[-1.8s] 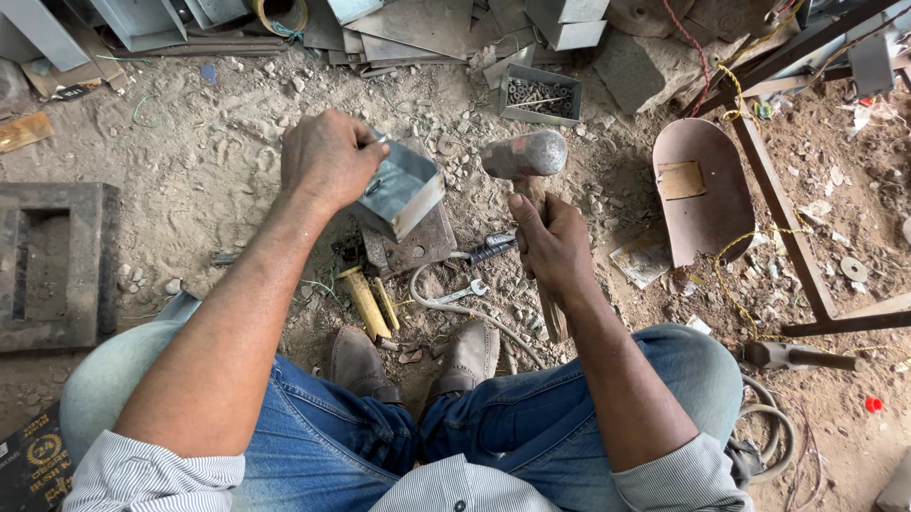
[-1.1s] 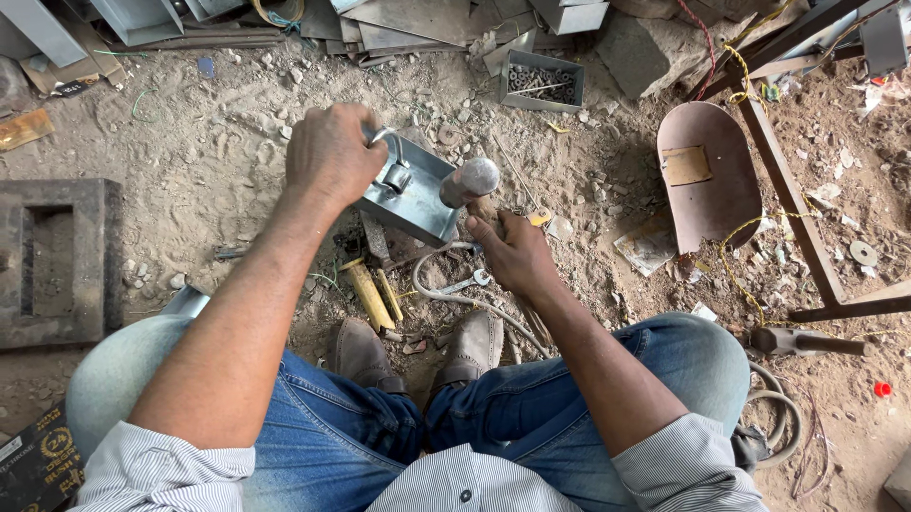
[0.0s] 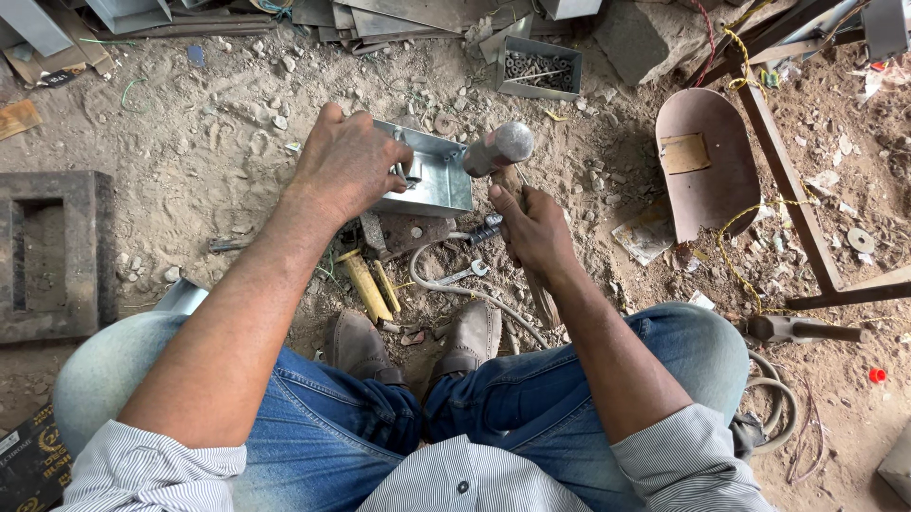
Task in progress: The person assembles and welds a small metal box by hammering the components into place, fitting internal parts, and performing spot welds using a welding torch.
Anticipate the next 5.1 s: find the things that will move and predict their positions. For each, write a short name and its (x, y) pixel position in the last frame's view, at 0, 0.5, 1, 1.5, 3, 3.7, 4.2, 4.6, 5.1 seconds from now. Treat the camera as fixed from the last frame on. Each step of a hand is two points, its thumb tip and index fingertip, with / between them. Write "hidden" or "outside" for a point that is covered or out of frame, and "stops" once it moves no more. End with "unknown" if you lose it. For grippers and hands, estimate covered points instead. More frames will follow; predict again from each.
galvanized metal box with ring shackle: (424, 174) (420, 163) (420, 164) (419, 191) (368, 182) stops
small sledge hammer with wooden handle: (505, 171) (488, 188) (497, 179) (522, 166) (483, 169) (469, 169) (475, 150) (473, 141) (470, 130)
left hand: (390, 197)/(399, 167) (396, 188)/(379, 178) (391, 209)/(387, 177) (387, 202)/(379, 190) (324, 173)/(328, 175) (325, 168)/(327, 173) (327, 171)/(329, 178) stops
right hand: (497, 193)/(504, 221) (480, 205)/(496, 234) (489, 197)/(501, 226) (514, 182)/(512, 211) (477, 185)/(478, 208) (465, 185)/(471, 216) (469, 170)/(471, 196) (468, 159)/(470, 188) (464, 154)/(470, 182)

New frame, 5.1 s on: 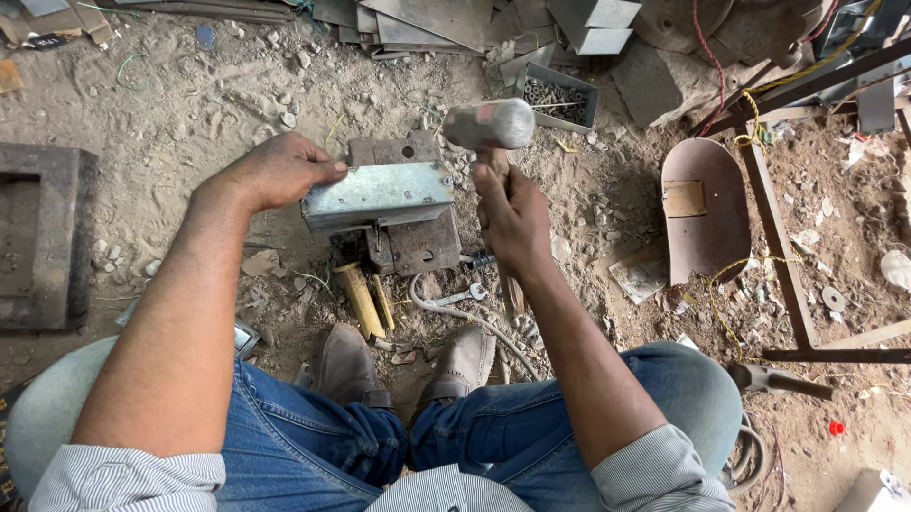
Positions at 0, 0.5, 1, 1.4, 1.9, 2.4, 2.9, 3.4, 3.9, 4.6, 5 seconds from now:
galvanized metal box with ring shackle: (376, 193) (376, 196) (376, 194) (373, 192) (374, 192) (389, 166) (357, 207) (359, 202) (408, 234) (395, 230) (392, 225)
small sledge hammer with wooden handle: (491, 152) (504, 148) (493, 174) (483, 208) (489, 202) (517, 191) (490, 198) (474, 208) (505, 202) (478, 216) (486, 211)
left hand: (344, 173)/(337, 184) (345, 173)/(337, 186) (343, 171)/(335, 185) (344, 168)/(335, 179) (344, 165)/(337, 180) (362, 158)/(356, 160) (323, 224)/(338, 217) (351, 174)/(354, 181) (416, 196)/(418, 216) (351, 231)/(366, 230) (365, 263)/(344, 252)
right hand: (483, 176)/(483, 203) (498, 170)/(491, 197) (486, 195)/(481, 219) (476, 225)/(480, 248) (481, 220)/(483, 247) (507, 207)/(504, 235) (481, 215)/(480, 242) (466, 225)/(474, 253) (500, 218)/(498, 248) (474, 232)/(488, 264) (481, 227)/(489, 257)

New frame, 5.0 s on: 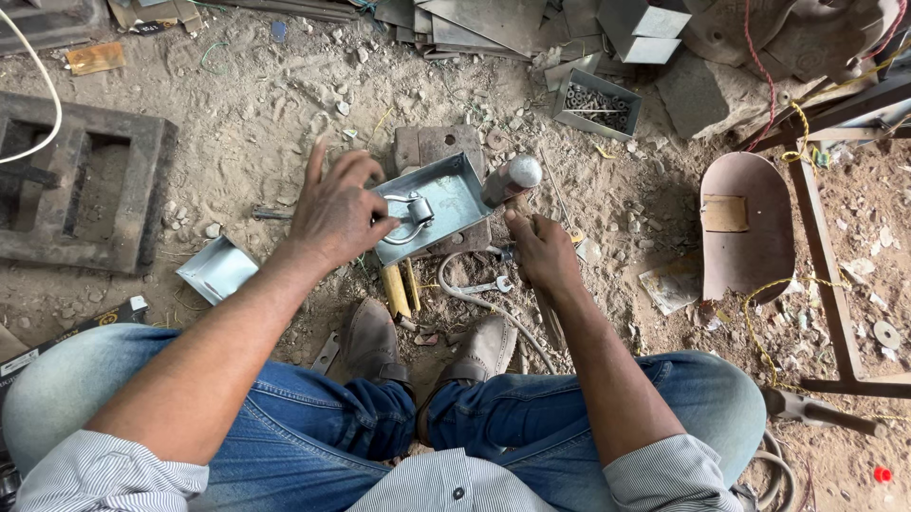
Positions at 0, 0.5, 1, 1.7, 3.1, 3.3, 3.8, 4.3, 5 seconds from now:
galvanized metal box with ring shackle: (424, 208) (422, 204) (425, 194) (409, 163) (401, 175) (402, 179) (407, 167) (442, 168) (454, 145)
small sledge hammer with wooden handle: (517, 201) (520, 200) (527, 198) (554, 184) (512, 173) (503, 175) (511, 174) (542, 190) (564, 168)
left hand: (395, 242)/(376, 230) (391, 229)/(378, 231) (389, 205)/(372, 212) (360, 188)/(344, 135) (351, 196)/(331, 144) (352, 197)/(332, 141) (351, 177)/(343, 125) (444, 106)/(462, 78) (426, 140)/(449, 111)
right hand: (511, 215)/(517, 246) (516, 216)/(517, 248) (523, 212)/(521, 242) (549, 197)/(540, 226) (507, 187)/(508, 216) (491, 188)/(499, 216) (502, 186)/(504, 219) (535, 203)/(529, 231) (551, 191)/(541, 205)

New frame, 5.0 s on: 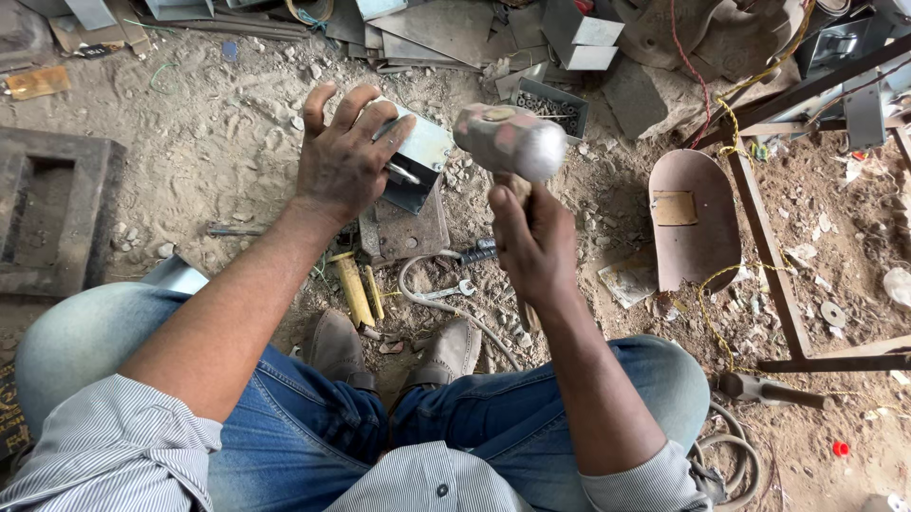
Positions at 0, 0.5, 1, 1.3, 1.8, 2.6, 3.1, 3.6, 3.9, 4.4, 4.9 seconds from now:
galvanized metal box with ring shackle: (413, 156) (408, 153) (415, 150) (412, 150) (411, 155) (410, 156) (379, 146) (379, 164) stops
small sledge hammer with wooden handle: (512, 171) (477, 163) (488, 140) (483, 143) (491, 147) (494, 150) (509, 168) (476, 201) (476, 204) (469, 212) (475, 201)
left hand: (385, 152)/(405, 123) (399, 138)/(405, 126) (393, 133)/(401, 129) (394, 149)/(398, 118) (349, 147)/(334, 137) (370, 202)/(380, 199) (361, 185)/(363, 187) (359, 208)/(358, 207) (364, 200)/(366, 215) stops
right hand: (501, 192)/(495, 207) (471, 182)/(481, 209) (483, 162)/(487, 194) (481, 164)/(485, 199) (486, 164)/(490, 199) (484, 171)/(491, 201) (504, 184)/(504, 219) (471, 216)/(481, 242) (475, 221)/(481, 242) (466, 226)/(475, 243) (472, 214)/(477, 224)

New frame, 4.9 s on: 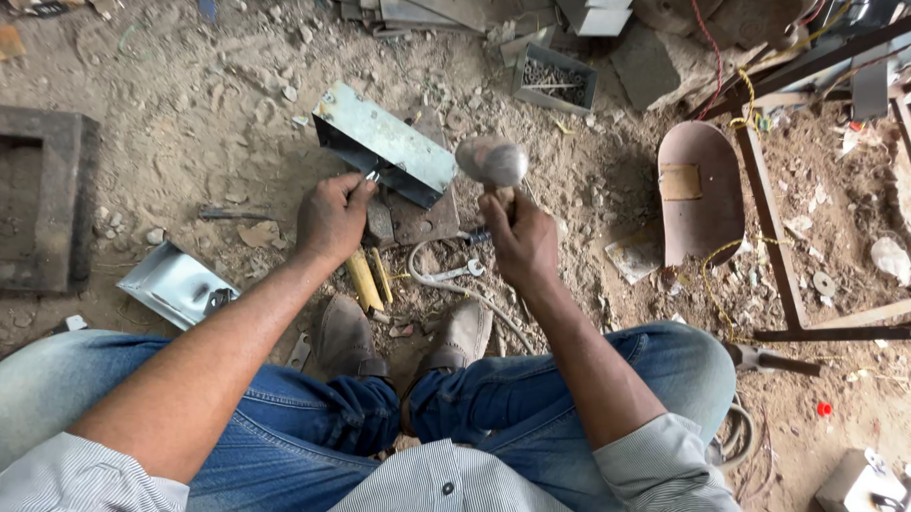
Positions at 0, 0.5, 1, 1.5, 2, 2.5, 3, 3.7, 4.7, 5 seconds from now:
galvanized metal box with ring shackle: (384, 144) (379, 147) (380, 134) (383, 132) (387, 155) (390, 140) (381, 147) (381, 150) (395, 167) (388, 170)
small sledge hammer with wooden handle: (498, 185) (492, 173) (491, 172) (535, 208) (558, 277) (547, 292) (545, 300) stops
left hand: (371, 183)/(372, 194) (367, 183)/(370, 186) (366, 172)/(363, 184) (367, 162)/(364, 169) (376, 150)/(372, 154) (446, 203)/(426, 204) (423, 219)/(417, 212) (424, 211)/(414, 208) (351, 162)/(337, 149) (341, 153)/(299, 95)
right hand: (491, 197)/(493, 207) (480, 188)/(491, 212) (483, 193)/(486, 207) (532, 223)/(534, 241) (558, 279)/(573, 304) (542, 290)/(560, 311) (452, 232)/(461, 208) (433, 207)/(450, 201) (427, 209)/(441, 211) (430, 214)/(444, 216)

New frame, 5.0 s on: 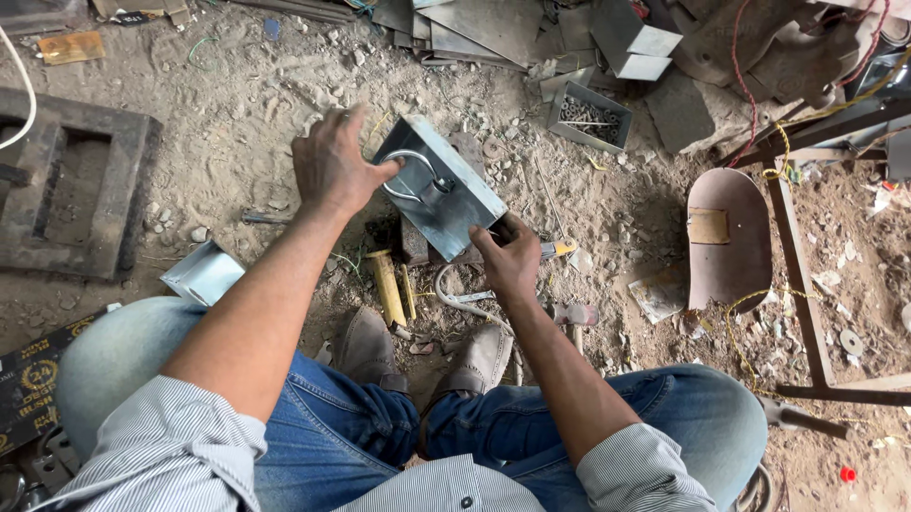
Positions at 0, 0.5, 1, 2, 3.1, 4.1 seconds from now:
galvanized metal box with ring shackle: (438, 186) (438, 193) (466, 195) (436, 201) (436, 195) (423, 202)
small sledge hammer with wooden handle: (576, 329) (576, 329) (575, 324) (574, 318) (567, 218) (465, 204)
left hand: (397, 167)/(366, 109) (394, 174)/(376, 162) (413, 186)/(388, 192) (392, 217)/(377, 224) (393, 205)/(382, 209) (392, 200)/(381, 208)
right hand: (474, 233)/(486, 235) (479, 233)/(497, 218) (532, 195)/(529, 193) (561, 299)/(600, 301) (571, 237)/(535, 246) (444, 226)/(439, 242)

